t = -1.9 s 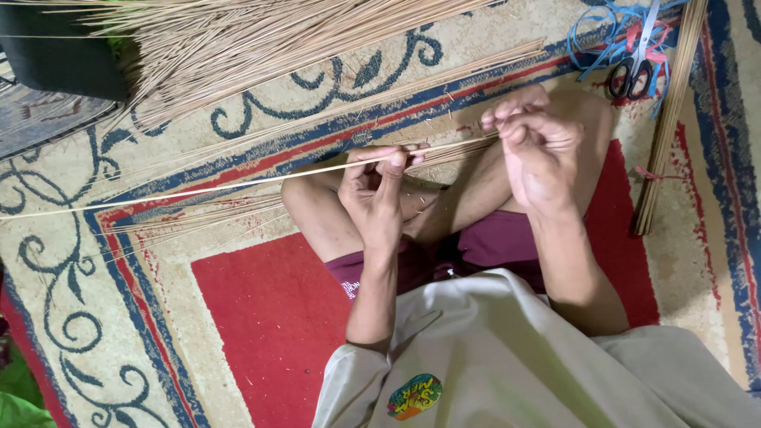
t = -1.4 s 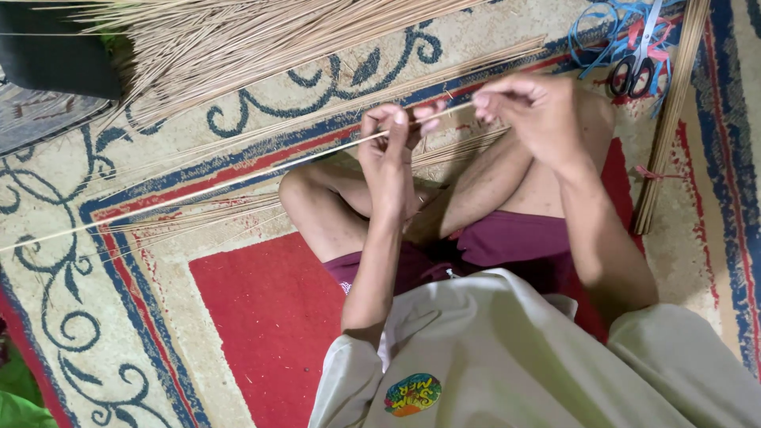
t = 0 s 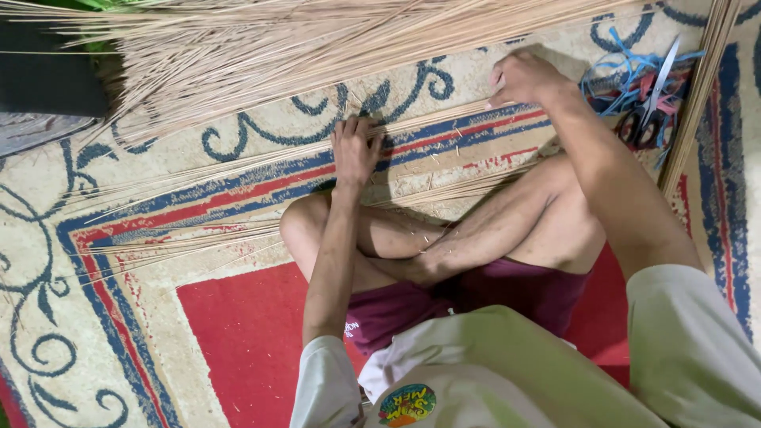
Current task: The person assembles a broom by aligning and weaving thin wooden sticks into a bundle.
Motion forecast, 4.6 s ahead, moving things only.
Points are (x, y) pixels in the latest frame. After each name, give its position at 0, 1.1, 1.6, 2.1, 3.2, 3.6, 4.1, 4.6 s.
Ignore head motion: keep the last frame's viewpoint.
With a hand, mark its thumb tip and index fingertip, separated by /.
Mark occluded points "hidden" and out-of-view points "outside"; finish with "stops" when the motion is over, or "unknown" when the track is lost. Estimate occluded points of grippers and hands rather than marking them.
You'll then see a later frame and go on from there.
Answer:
thin wooden stick: hidden (450, 82) (536, 158) (576, 197) (580, 262) (577, 275) (574, 269) (576, 265)
left hand: (378, 135)/(373, 118) (234, 156)/(259, 143) (356, 210)/(384, 208) (361, 269)/(387, 256) (401, 346)/(393, 340) (376, 341)/(379, 336) (325, 362)/(337, 314) (375, 330)/(375, 318)
right hand: (490, 106)/(493, 89) (544, 37)/(545, 50) (531, 131)/(517, 142) (501, 185)/(487, 196) (533, 239)/(519, 241) (503, 258)/(493, 253) (509, 251)/(496, 248) (521, 245)/(509, 245)

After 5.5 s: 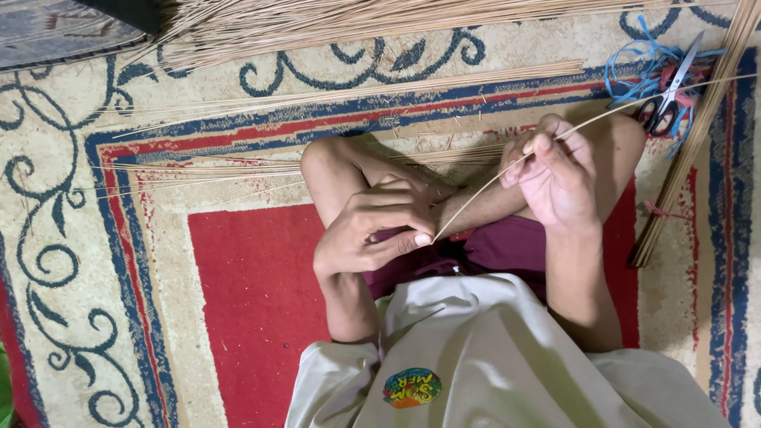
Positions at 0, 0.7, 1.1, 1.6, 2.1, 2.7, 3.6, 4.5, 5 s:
thin wooden stick: (606, 114) (597, 138) (566, 162) (536, 162) (515, 163) (471, 169) (443, 161) (413, 151) (401, 153)
left hand: (432, 235)/(434, 243) (389, 186)/(418, 167) (416, 182)/(448, 172) (402, 179)/(440, 173) (421, 188)/(456, 183) (409, 174)/(447, 174) (396, 157)/(429, 165) (374, 142)/(404, 149) (388, 144)/(421, 152)
right hand: (543, 137)/(532, 149) (517, 155)/(505, 161) (502, 178)/(480, 175) (508, 163)/(479, 170) (500, 159)/(481, 142) (502, 156)/(488, 137) (519, 153)/(503, 131) (511, 153)/(501, 136) (500, 152)/(491, 134)

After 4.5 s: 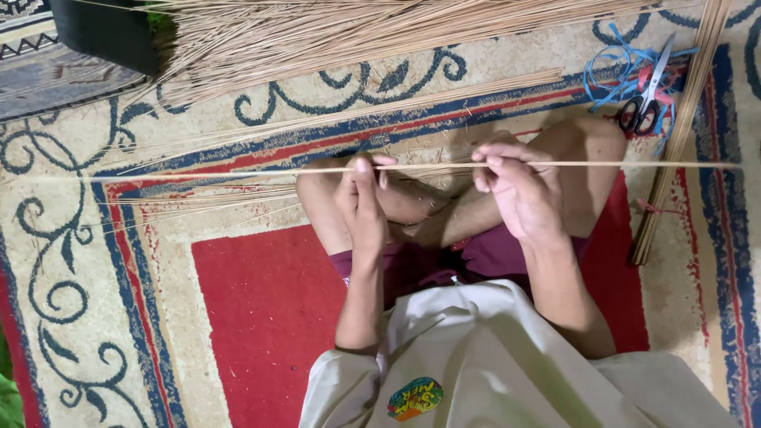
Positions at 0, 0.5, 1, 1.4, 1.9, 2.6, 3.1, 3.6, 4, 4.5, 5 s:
thin wooden stick: (398, 168) (387, 171) (385, 181) (379, 191) (375, 192) (358, 182) (324, 192) (296, 207) (285, 212) (272, 210) (272, 196)
left hand: (359, 162)/(388, 167) (373, 163)/(405, 168) (387, 173)/(419, 180) (397, 178)/(429, 183) (388, 177)/(419, 177) (374, 168)/(407, 169) (367, 174)/(403, 172) (384, 176)/(420, 180) (394, 175)/(430, 179) (358, 173)/(391, 172) (366, 172)/(398, 173)
right hand: (492, 163)/(482, 147) (482, 162)/(472, 146) (493, 160)/(486, 143) (496, 160)/(488, 143) (507, 152)/(495, 127) (518, 149)/(505, 119) (506, 148)/(501, 121) (496, 148)/(488, 125) (496, 149)/(481, 141) (509, 142)/(489, 142) (507, 160)/(486, 159)

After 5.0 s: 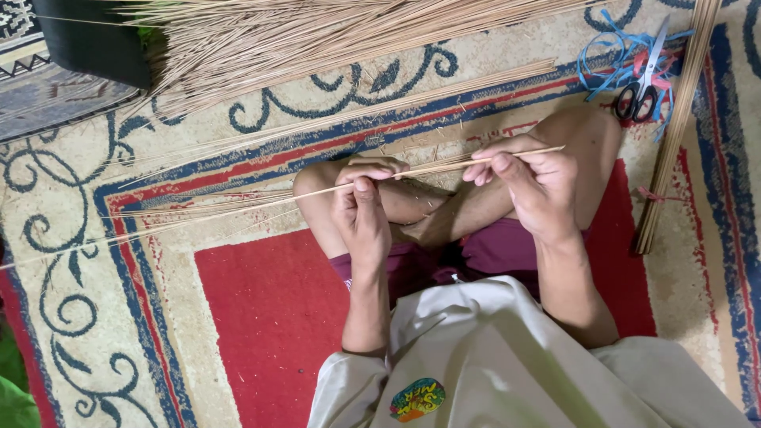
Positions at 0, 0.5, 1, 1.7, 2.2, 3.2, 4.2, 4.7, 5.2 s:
thin wooden stick: (262, 206) (257, 206) (252, 207) (237, 188) (230, 207) (233, 194) (238, 205) (240, 203) (227, 174)
left hand: (354, 176)/(387, 176) (345, 182)/(375, 186) (343, 178)/(370, 178) (371, 172)/(391, 175) (420, 174)/(426, 175) (390, 170)/(406, 171) (392, 166)/(409, 166) (395, 166)/(411, 168) (419, 152)/(422, 149)
right hand: (496, 156)/(476, 156) (497, 158)/(469, 165) (510, 154)/(492, 151) (492, 163)/(480, 160) (483, 157)/(483, 181) (482, 163)/(472, 165) (491, 151)/(475, 167) (498, 144)/(473, 154) (467, 147)/(474, 157)

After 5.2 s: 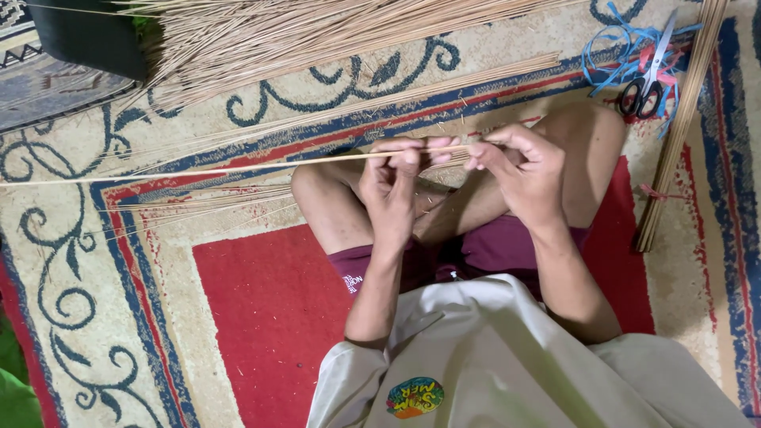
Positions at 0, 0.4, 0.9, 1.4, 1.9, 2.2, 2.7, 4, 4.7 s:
thin wooden stick: (220, 170) (261, 137) (288, 123) (303, 117) hidden hidden hidden hidden hidden
small bunch of thin wooden sticks: (341, 111) (341, 111) (341, 111) (341, 111) (351, 101) (356, 94) stops
left hand: (416, 148)/(419, 145) (328, 113)/(347, 103) (328, 106)/(345, 118) (329, 106)/(343, 116) (342, 93)/(355, 117) (368, 103)/(355, 89) (366, 101)/(366, 95) (361, 97)/(362, 93) (362, 97)/(362, 89)
right hand: (466, 143)/(473, 153) (539, 59)/(543, 67) (544, 60)/(582, 53) (540, 45)/(576, 37) (486, 83)/(478, 71) (490, 82)/(479, 73) (480, 73)/(476, 61) (480, 67)/(474, 63) (484, 61)/(475, 58)

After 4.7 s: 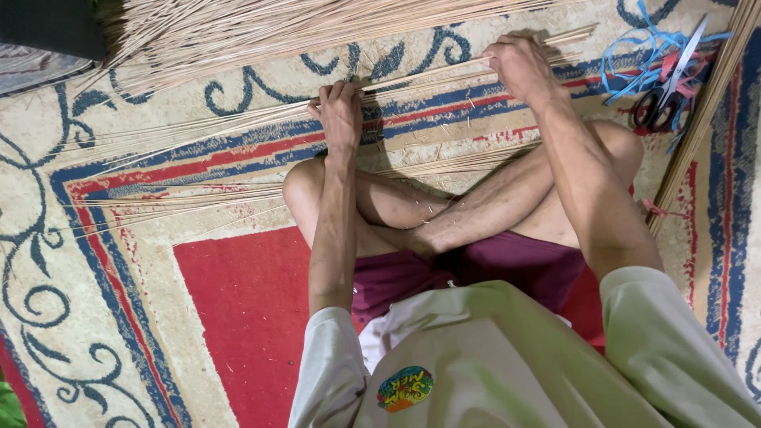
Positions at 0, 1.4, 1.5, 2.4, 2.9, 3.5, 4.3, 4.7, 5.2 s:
right hand: (495, 63)/(486, 58) (487, 68)/(485, 60) (488, 68)/(487, 58) (487, 66)/(485, 57) (476, 68)/(477, 57) (476, 71)/(475, 63) (480, 67)/(476, 58) (475, 78)/(472, 66) (471, 47)/(469, 44)

